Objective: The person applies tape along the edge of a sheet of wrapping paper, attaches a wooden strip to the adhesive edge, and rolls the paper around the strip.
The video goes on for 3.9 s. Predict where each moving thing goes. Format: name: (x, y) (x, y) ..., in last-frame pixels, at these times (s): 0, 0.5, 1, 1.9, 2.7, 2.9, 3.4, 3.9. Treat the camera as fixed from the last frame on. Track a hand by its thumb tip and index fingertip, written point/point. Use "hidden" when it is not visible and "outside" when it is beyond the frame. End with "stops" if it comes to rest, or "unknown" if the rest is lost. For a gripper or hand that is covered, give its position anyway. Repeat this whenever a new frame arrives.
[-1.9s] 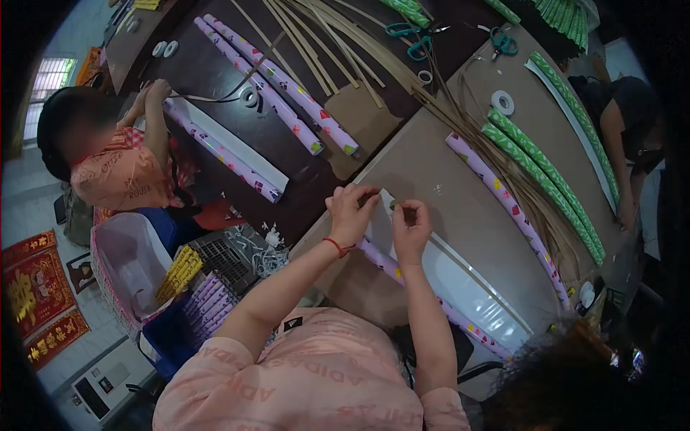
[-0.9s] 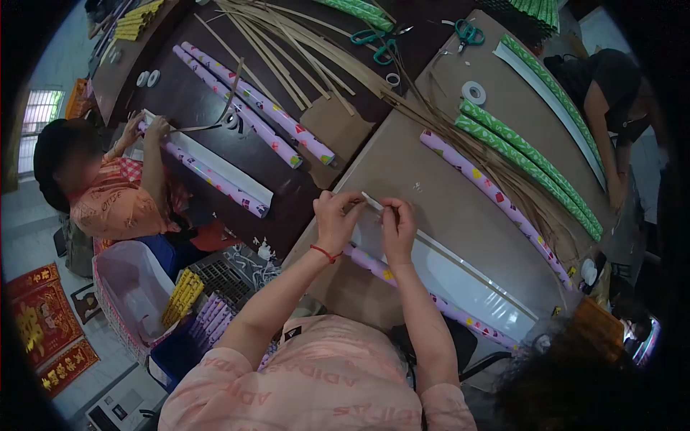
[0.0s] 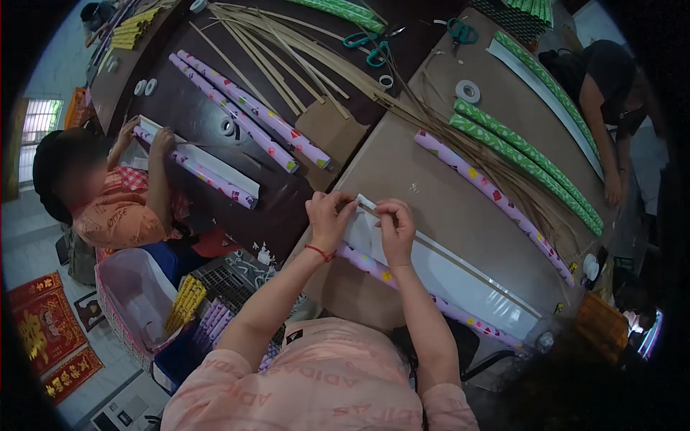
pink patterned wrapping paper with white backing: (433, 284) (436, 284) (413, 271) (433, 283) (433, 283) (433, 282) (437, 282) (446, 288)
left hand: (357, 204)/(352, 202) (355, 203)/(351, 200) (354, 202)/(349, 200) (352, 201)/(349, 198) (350, 200)/(346, 198) (349, 198)/(344, 196) (342, 194)/(338, 191) (351, 239)/(361, 206)
right hand: (385, 214)/(379, 209) (389, 225)/(385, 226) (416, 222)/(414, 217) (370, 233)/(368, 211) (371, 232)/(363, 210) (369, 230)/(361, 208) (368, 224)/(357, 204) (369, 244)/(381, 216)

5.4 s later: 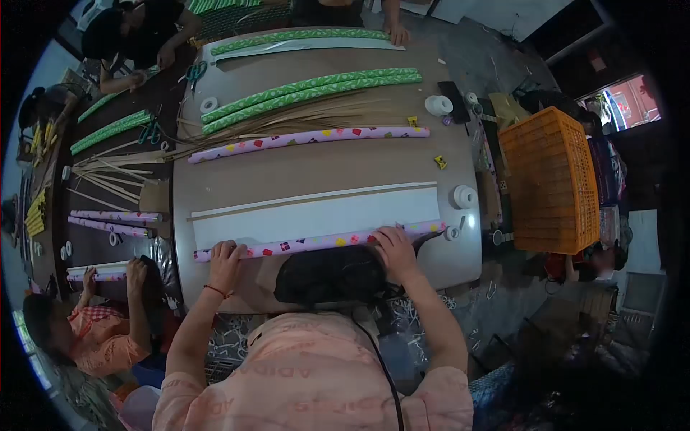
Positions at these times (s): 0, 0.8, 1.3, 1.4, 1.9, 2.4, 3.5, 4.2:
pink patterned wrapping paper with white backing: (318, 228) (306, 222) (287, 220) (289, 219) (302, 220) (309, 217) (306, 222) (298, 218)
thin wooden strip: (315, 198) (304, 184) (298, 180) (299, 178) (300, 175) (304, 170) (297, 171) (295, 172)
left hand: (241, 260)/(242, 247) (231, 247)/(228, 237) (256, 244)/(255, 236) (255, 244)/(254, 236) (261, 249)/(261, 242) (269, 252)/(263, 240) (270, 260)/(265, 245) (263, 250)/(260, 243)
right hand: (379, 247)/(375, 234) (368, 231)/(366, 224) (358, 246)/(359, 231) (357, 251)/(356, 235) (361, 240)/(360, 229) (366, 236)/(361, 229) (362, 243)/(357, 230) (360, 244)/(357, 233)

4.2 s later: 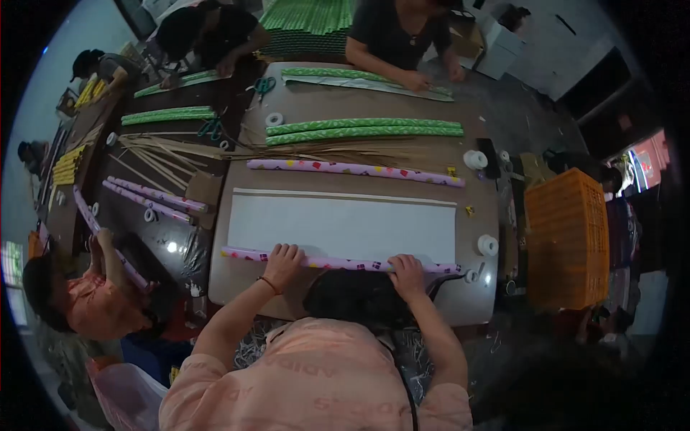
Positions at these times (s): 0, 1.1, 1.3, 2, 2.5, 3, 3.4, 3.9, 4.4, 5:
left hand: (302, 261)/(301, 254) (307, 259)/(302, 252) (308, 265)/(307, 259) (310, 267)/(306, 260) (311, 273)/(309, 260) (312, 274)/(310, 263) (311, 269)/(308, 260) (311, 269)/(306, 260) (307, 268)/(306, 254) (306, 267)/(301, 257)
right hand: (390, 273)/(391, 261) (392, 276)/(396, 265) (396, 274)/(397, 264) (395, 274)/(395, 262) (393, 271)/(395, 261) (393, 267)/(397, 257) (393, 264)/(397, 254) (401, 265)/(399, 255) (401, 262)/(397, 251) (398, 267)/(399, 257)

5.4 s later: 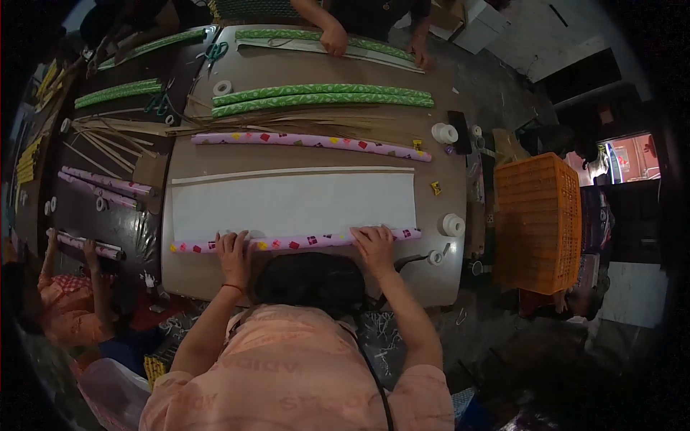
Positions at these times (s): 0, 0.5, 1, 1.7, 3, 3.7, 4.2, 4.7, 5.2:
pink patterned wrapping paper with white backing: (295, 219) (291, 218) (287, 213) (287, 211) (282, 202) (288, 195) (290, 194) (278, 215) (268, 214)
left hand: (252, 244)/(246, 235) (249, 241)/(243, 235) (246, 224)/(238, 201) (248, 211)/(237, 188) (263, 213)/(251, 187) (262, 197)/(251, 172) (257, 201)/(252, 175) (268, 240)/(258, 217) (176, 220)/(159, 215)
right hand: (353, 242)/(354, 233) (354, 243)/(355, 234) (355, 233)/(351, 220) (334, 236)/(336, 208) (329, 208)/(336, 173) (329, 216)/(326, 190) (335, 204)/(324, 191) (326, 233)/(319, 217) (329, 227)/(320, 212)

